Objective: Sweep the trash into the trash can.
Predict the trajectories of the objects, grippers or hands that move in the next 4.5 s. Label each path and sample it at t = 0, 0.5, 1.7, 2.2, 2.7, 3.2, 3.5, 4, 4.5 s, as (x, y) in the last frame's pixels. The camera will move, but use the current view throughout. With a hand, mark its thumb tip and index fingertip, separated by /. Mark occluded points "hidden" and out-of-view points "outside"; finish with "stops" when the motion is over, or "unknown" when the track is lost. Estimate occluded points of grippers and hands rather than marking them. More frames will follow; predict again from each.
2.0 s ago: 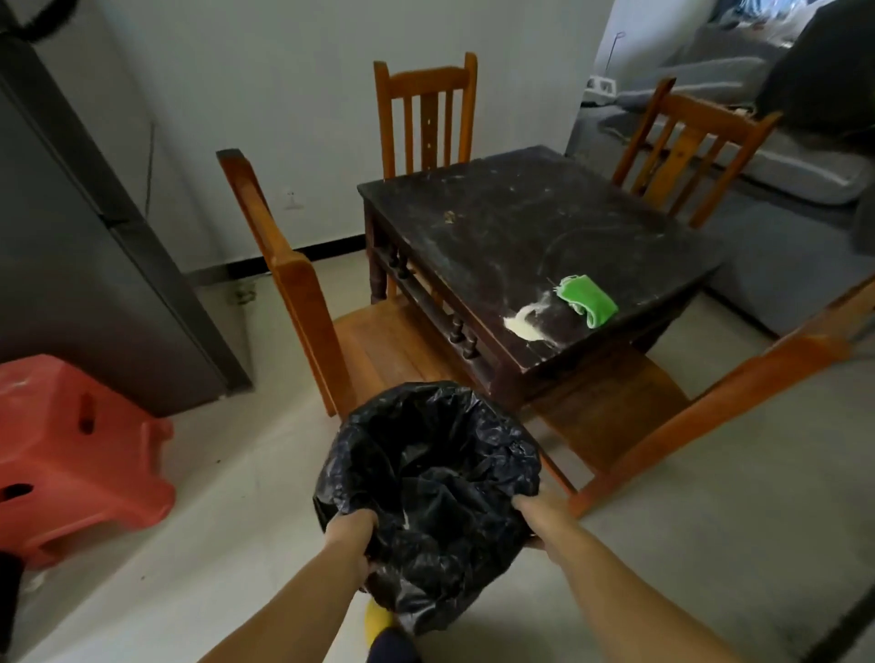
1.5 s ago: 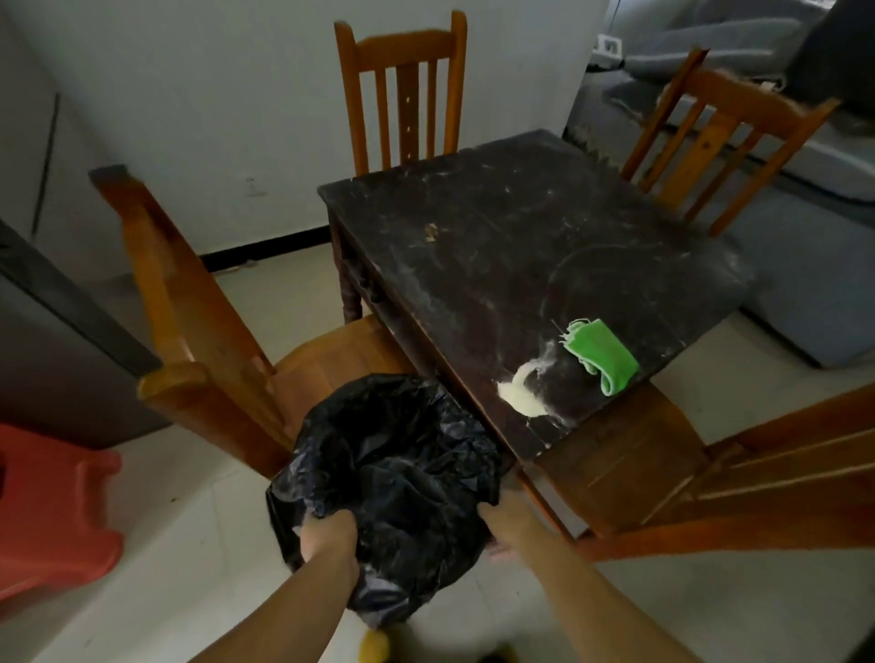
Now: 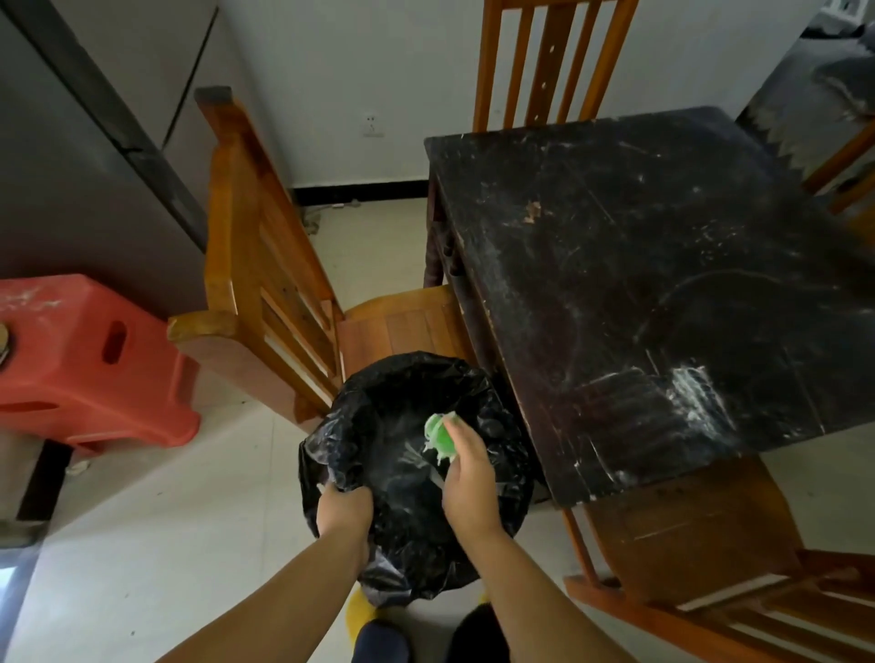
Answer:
trash can with black bag: (414, 472) (416, 469) (422, 466) (422, 466) (425, 463) (424, 464) (423, 463) (417, 466) (402, 511)
green cloth: (440, 436) (577, 368) (731, 389) (436, 469) (728, 366) (431, 454) (727, 352) (447, 498) (432, 474)
left hand: (363, 496)/(362, 479) (365, 482)/(358, 466) (374, 489)/(366, 474) (374, 482)/(371, 475) (377, 484)/(367, 468) (375, 483)/(369, 467) (377, 483)/(366, 468) (377, 487)/(366, 471) (331, 535)/(333, 535)
right hand: (455, 457)/(445, 414) (588, 374)/(576, 338) (736, 418)/(727, 385) (457, 477)/(431, 447) (740, 385)/(728, 359) (457, 465)/(437, 442) (738, 377)/(730, 343) (480, 530)/(444, 473) (463, 475)/(424, 448)

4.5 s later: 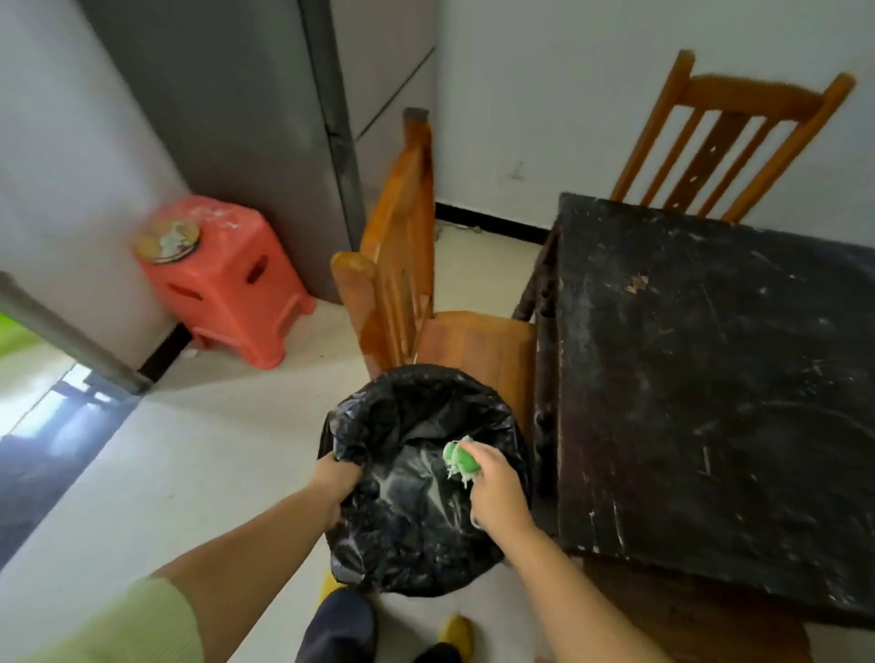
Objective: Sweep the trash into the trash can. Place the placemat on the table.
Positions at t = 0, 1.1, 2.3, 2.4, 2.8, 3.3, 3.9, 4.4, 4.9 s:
trash can with black bag: (424, 478) (41, 439) (176, 363) stops
green cloth: (461, 459) (90, 410) (186, 343) (188, 345) (147, 270) (193, 187) (194, 206) stops
yellow rabbit placemat: (168, 241) (168, 241) (168, 241) (168, 241) (168, 241) (168, 241) (168, 241) (168, 246) (117, 193)
left hand: (364, 467)/(366, 467) outside (149, 397)/(147, 392) (150, 397)/(152, 395) (132, 317)/(127, 309) (174, 228)/(182, 238) (181, 246)/(184, 244) (154, 255)/(158, 264) (103, 203)/(115, 209)
right hand: (486, 472)/(462, 437) (96, 401)/(68, 396) (193, 338)/(174, 333) (197, 341)/(177, 336) (154, 264)/(133, 255) (194, 186)/(180, 175) (188, 204)/(184, 197) (190, 238)/(197, 239) (150, 195)/(145, 190)

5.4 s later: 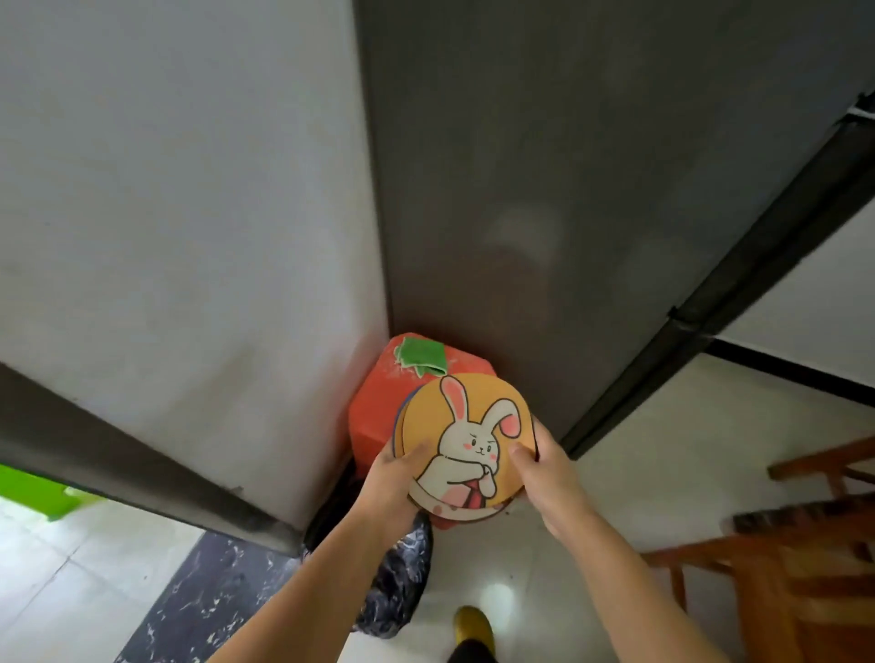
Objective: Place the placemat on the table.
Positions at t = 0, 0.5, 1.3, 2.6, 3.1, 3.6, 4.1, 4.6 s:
yellow rabbit placemat: (465, 446) (630, 613) outside outside outside stops
left hand: (432, 442)/(436, 426) (585, 596)/(589, 563) outside outside outside outside outside outside
right hand: (511, 443)/(504, 413) (724, 661)/(711, 613) outside outside outside outside outside outside

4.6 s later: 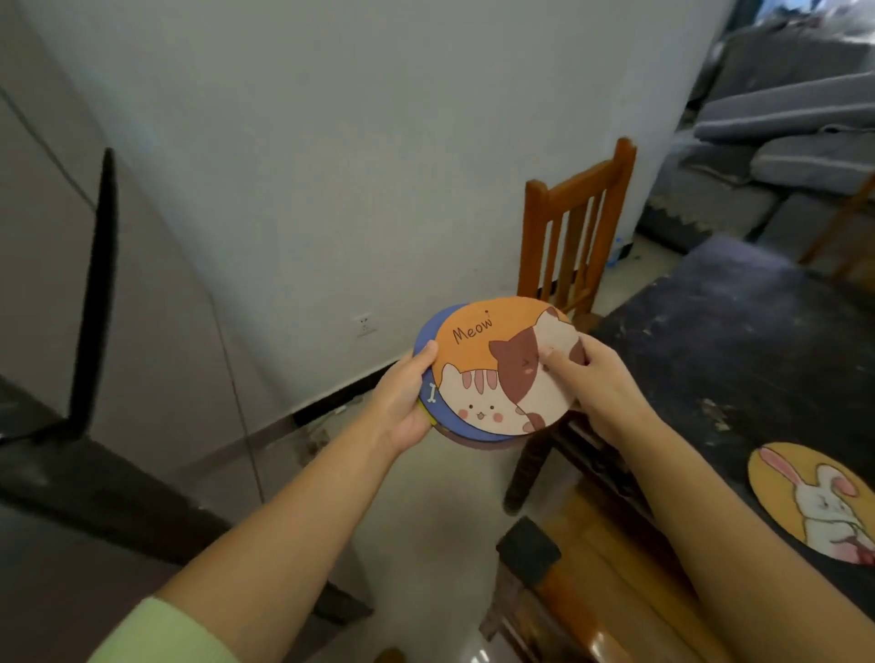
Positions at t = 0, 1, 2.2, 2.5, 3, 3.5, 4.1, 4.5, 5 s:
orange cat placemat: (506, 366) (643, 364) (680, 324) (672, 327) stops
blue dog placemat: (435, 376) (586, 326) (657, 208) (663, 206) (654, 187) (731, 173) (758, 170) (833, 252) (857, 311)
brown bear placemat: hidden hidden hidden hidden hidden (687, 169) (730, 160) (814, 180) outside
left hand: (435, 346)/(461, 341) (609, 308)/(627, 318) (653, 186)/(666, 186) (658, 178)/(675, 169) (663, 162)/(678, 154) (732, 150)/(747, 148) (775, 150)/(786, 151) (844, 169)/(858, 177) outside
right hand: (543, 342)/(542, 330) (687, 339)/(672, 347) (694, 305)/(724, 333) (699, 203)/(709, 214) (675, 178)/(680, 192) (754, 174)/(741, 178) (772, 175)/(756, 180) (817, 248)/(822, 263) (834, 305)/(830, 322)

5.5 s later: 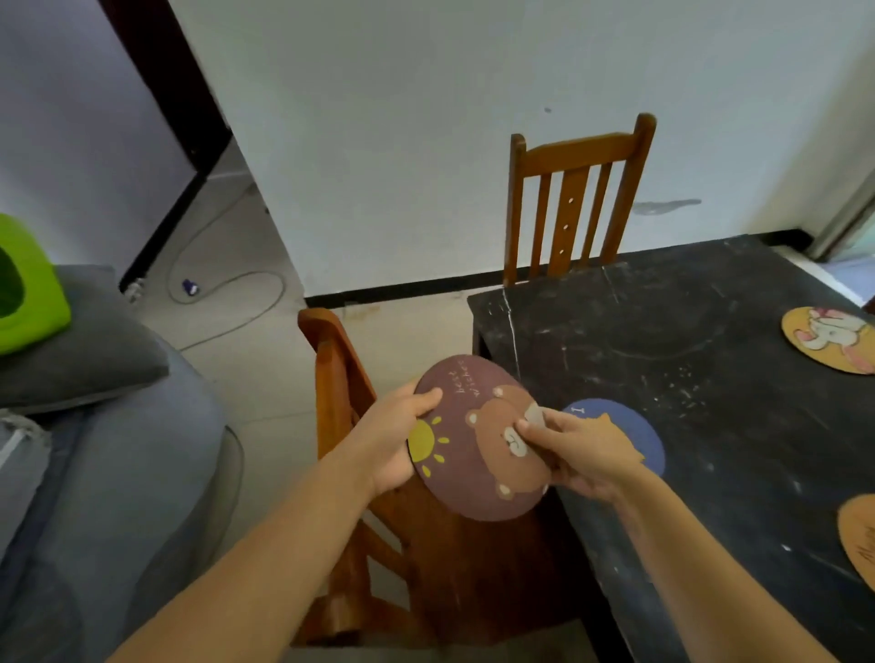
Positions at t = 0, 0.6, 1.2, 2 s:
brown bear placemat: (480, 437) (375, 319) (442, 254) (544, 264)
left hand: (446, 393)/(462, 383) (263, 324)/(283, 330) (372, 251)/(385, 259) (485, 260)/(491, 269)
right hand: (514, 418)/(501, 419) (403, 329)/(403, 322) (459, 262)/(461, 260) (550, 274)/(555, 273)

